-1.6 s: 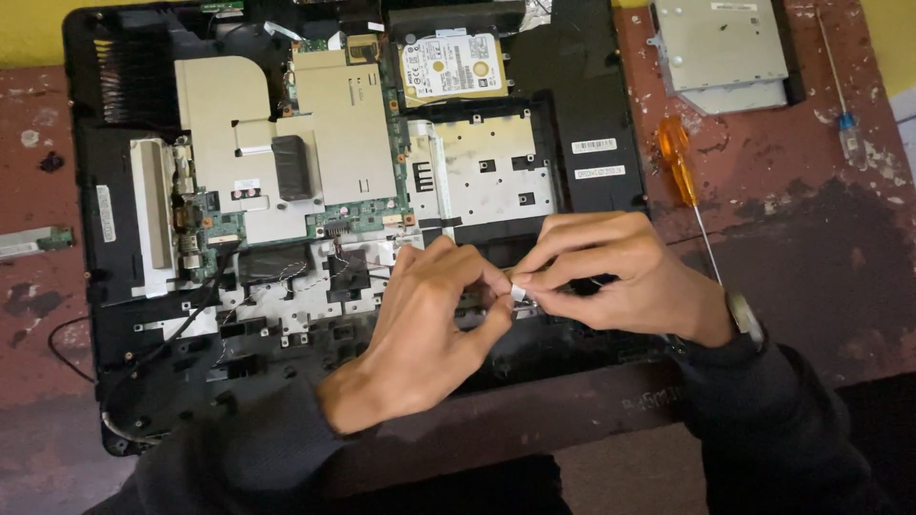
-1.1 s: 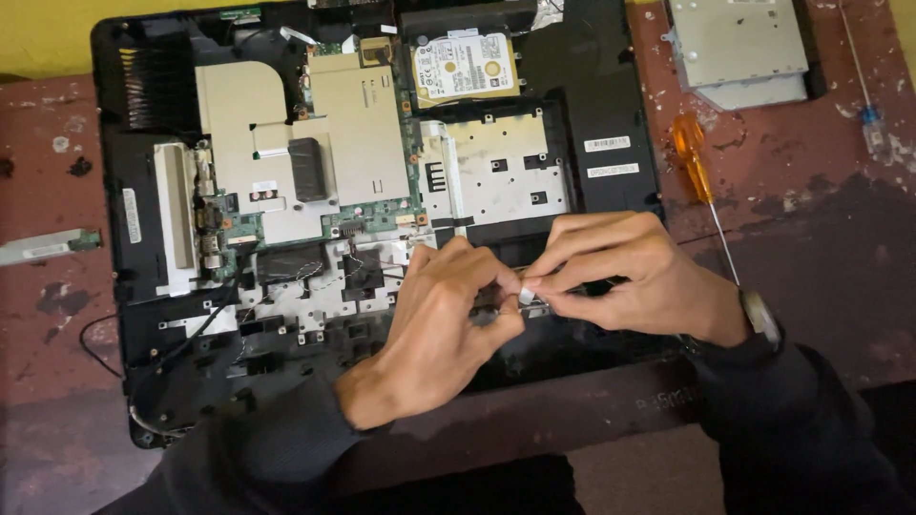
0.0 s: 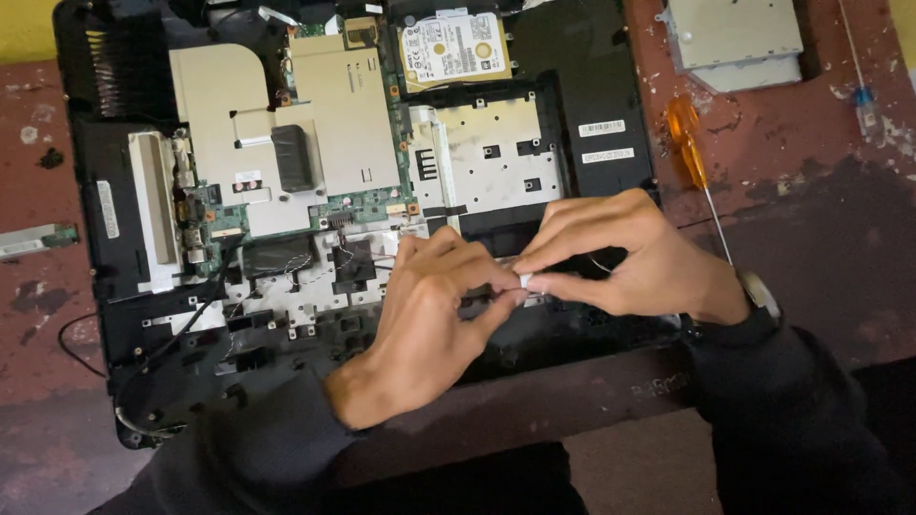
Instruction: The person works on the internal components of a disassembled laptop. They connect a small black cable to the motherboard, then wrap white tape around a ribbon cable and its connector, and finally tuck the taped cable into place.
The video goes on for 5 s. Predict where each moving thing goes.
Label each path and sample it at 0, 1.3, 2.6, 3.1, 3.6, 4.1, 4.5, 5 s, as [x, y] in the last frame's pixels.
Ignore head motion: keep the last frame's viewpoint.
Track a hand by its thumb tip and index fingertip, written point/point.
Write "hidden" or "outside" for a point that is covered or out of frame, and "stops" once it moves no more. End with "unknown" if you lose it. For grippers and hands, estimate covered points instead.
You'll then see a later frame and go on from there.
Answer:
left hand: [521, 298]/[526, 281] [511, 303]/[509, 270] [508, 299]/[500, 277] [508, 298]/[502, 275] [507, 296]/[506, 279] [504, 293]/[503, 276] [511, 298]/[501, 278] [510, 299]/[506, 285]
right hand: [528, 298]/[514, 272] [525, 294]/[528, 285] [515, 293]/[525, 291] [517, 294]/[524, 293] [514, 293]/[523, 291] [525, 299]/[505, 267] [518, 290]/[509, 284] [517, 299]/[511, 292]

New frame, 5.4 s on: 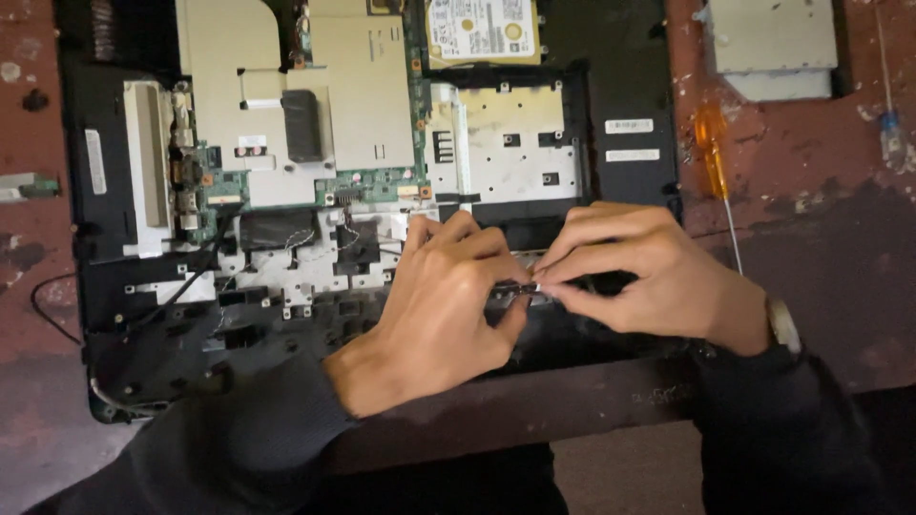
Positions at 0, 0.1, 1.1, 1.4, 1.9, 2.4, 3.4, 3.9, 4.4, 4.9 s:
white flat ribbon cable: [537, 283] [537, 285] [535, 292] [534, 292] [536, 292] [535, 289] [543, 278] [535, 287] [553, 276] [555, 279]
left hand: [521, 298]/[527, 283] [517, 297]/[528, 283] [519, 314]/[517, 288] [520, 306]/[516, 296] [518, 311]/[519, 294] [519, 309]/[515, 299] [531, 293]/[535, 284] [529, 297]/[531, 291] [539, 282]/[546, 269] [533, 285]/[533, 287]
right hand: [541, 295]/[536, 289] [540, 296]/[535, 292] [536, 306]/[540, 301] [533, 305]/[546, 302] [536, 306]/[548, 305] [535, 306]/[552, 309] [552, 288]/[539, 269] [540, 294]/[546, 291] [555, 283]/[554, 274] [545, 294]/[557, 287]

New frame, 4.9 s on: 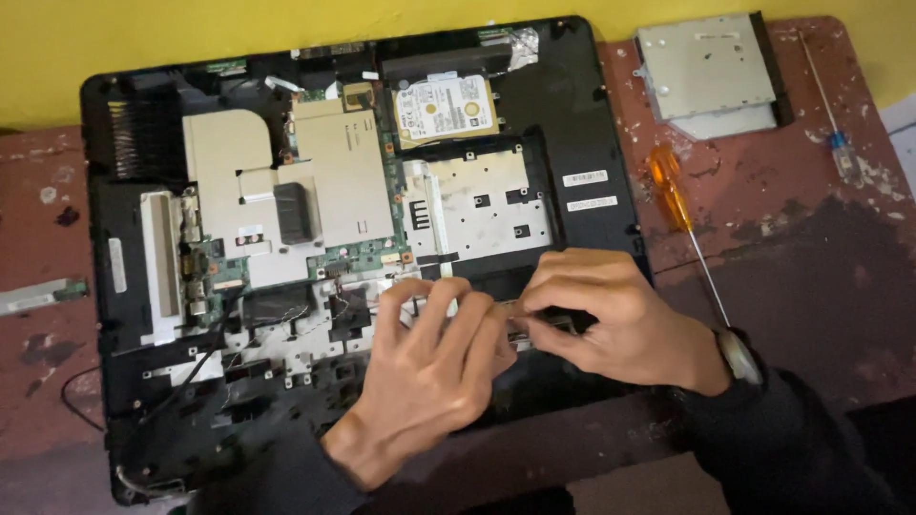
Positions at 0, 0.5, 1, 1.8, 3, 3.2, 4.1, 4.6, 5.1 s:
left hand: [493, 319]/[496, 320] [506, 314]/[502, 302] [509, 317]/[501, 327] [515, 306]/[515, 309] [524, 329]/[519, 328] [511, 342]/[505, 329] [499, 321]/[511, 311] [512, 305]/[525, 296] [516, 304]/[526, 293]
right hand: [510, 326]/[520, 317] [519, 313]/[520, 313] [518, 320]/[524, 327] [514, 325]/[529, 315] [533, 332]/[519, 304] [528, 337]/[531, 325] [523, 342]/[523, 327] [520, 317]/[522, 304] [518, 315]/[523, 308]

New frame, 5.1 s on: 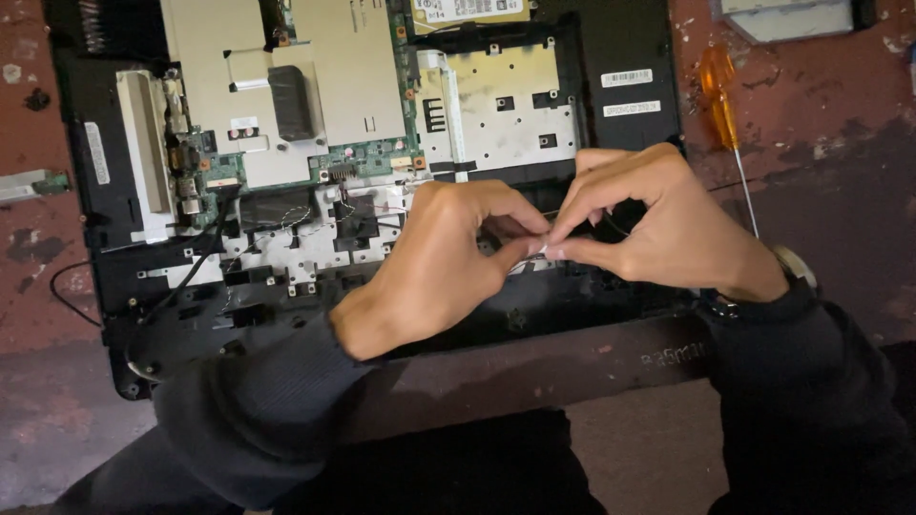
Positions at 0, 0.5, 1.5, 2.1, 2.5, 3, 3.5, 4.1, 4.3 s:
left hand: [540, 245]/[553, 233] [539, 245]/[552, 231] [539, 248]/[553, 233] [536, 243]/[552, 233] [541, 246]/[552, 231] [537, 247]/[553, 237] [543, 253]/[546, 243] [514, 254]/[529, 239] [516, 266]/[523, 238]

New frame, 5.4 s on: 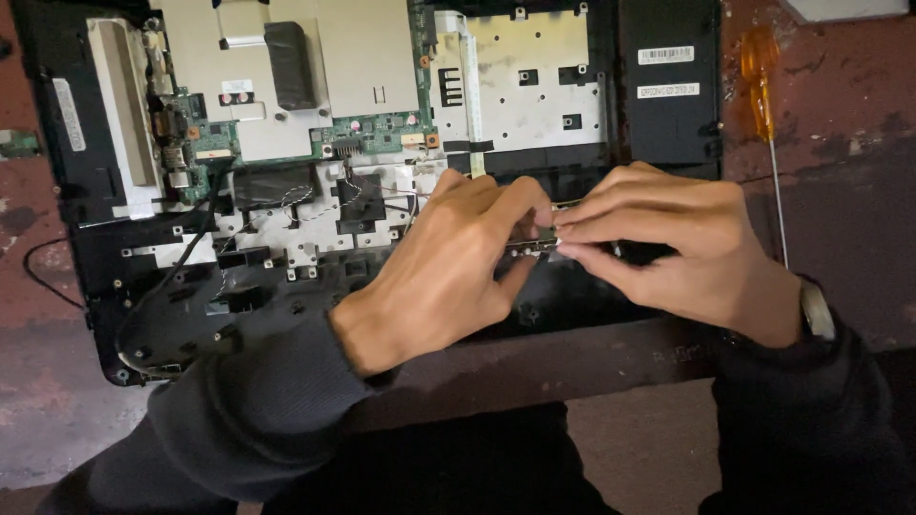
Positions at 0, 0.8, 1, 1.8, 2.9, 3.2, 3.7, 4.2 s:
white flat ribbon cable: [554, 229] [558, 228] [561, 228] [561, 227] [586, 231] [575, 215] [567, 224] [561, 233]
left hand: [524, 254]/[540, 225] [527, 248]/[540, 218] [526, 246]/[540, 220] [530, 250]/[541, 218] [579, 241]/[581, 237] [564, 211]/[560, 219] [553, 203]/[556, 194] [552, 205]/[542, 206]
right hand: [551, 259]/[560, 238] [550, 249]/[558, 240] [558, 243]/[564, 244] [559, 242]/[566, 248] [590, 239]/[575, 213] [578, 213]/[581, 189] [564, 206]/[565, 199] [556, 220]/[558, 210]

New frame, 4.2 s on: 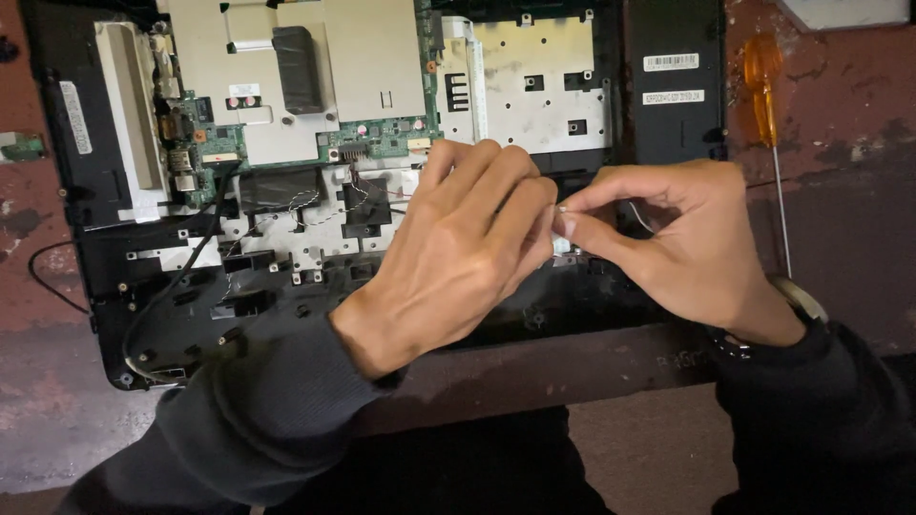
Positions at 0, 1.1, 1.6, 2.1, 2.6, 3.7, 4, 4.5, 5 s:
white flat ribbon cable: [561, 232] [552, 236] [554, 220] [557, 229] [556, 224] [570, 230] [565, 222] [551, 222] [546, 219]
left hand: [552, 204]/[542, 205] [541, 216]/[536, 220] [557, 229]/[547, 216] [564, 233]/[550, 235] [544, 237]/[529, 252] [556, 231]/[566, 217] [545, 214]/[515, 237] [544, 231]/[543, 235] [553, 252]/[557, 246]
right hand: [556, 219]/[557, 209] [550, 232]/[557, 225] [555, 223]/[557, 213] [555, 240]/[564, 232] [565, 219]/[571, 211] [552, 224]/[567, 229] [573, 214]/[559, 201] [568, 231]/[555, 199] [565, 245]/[554, 222]

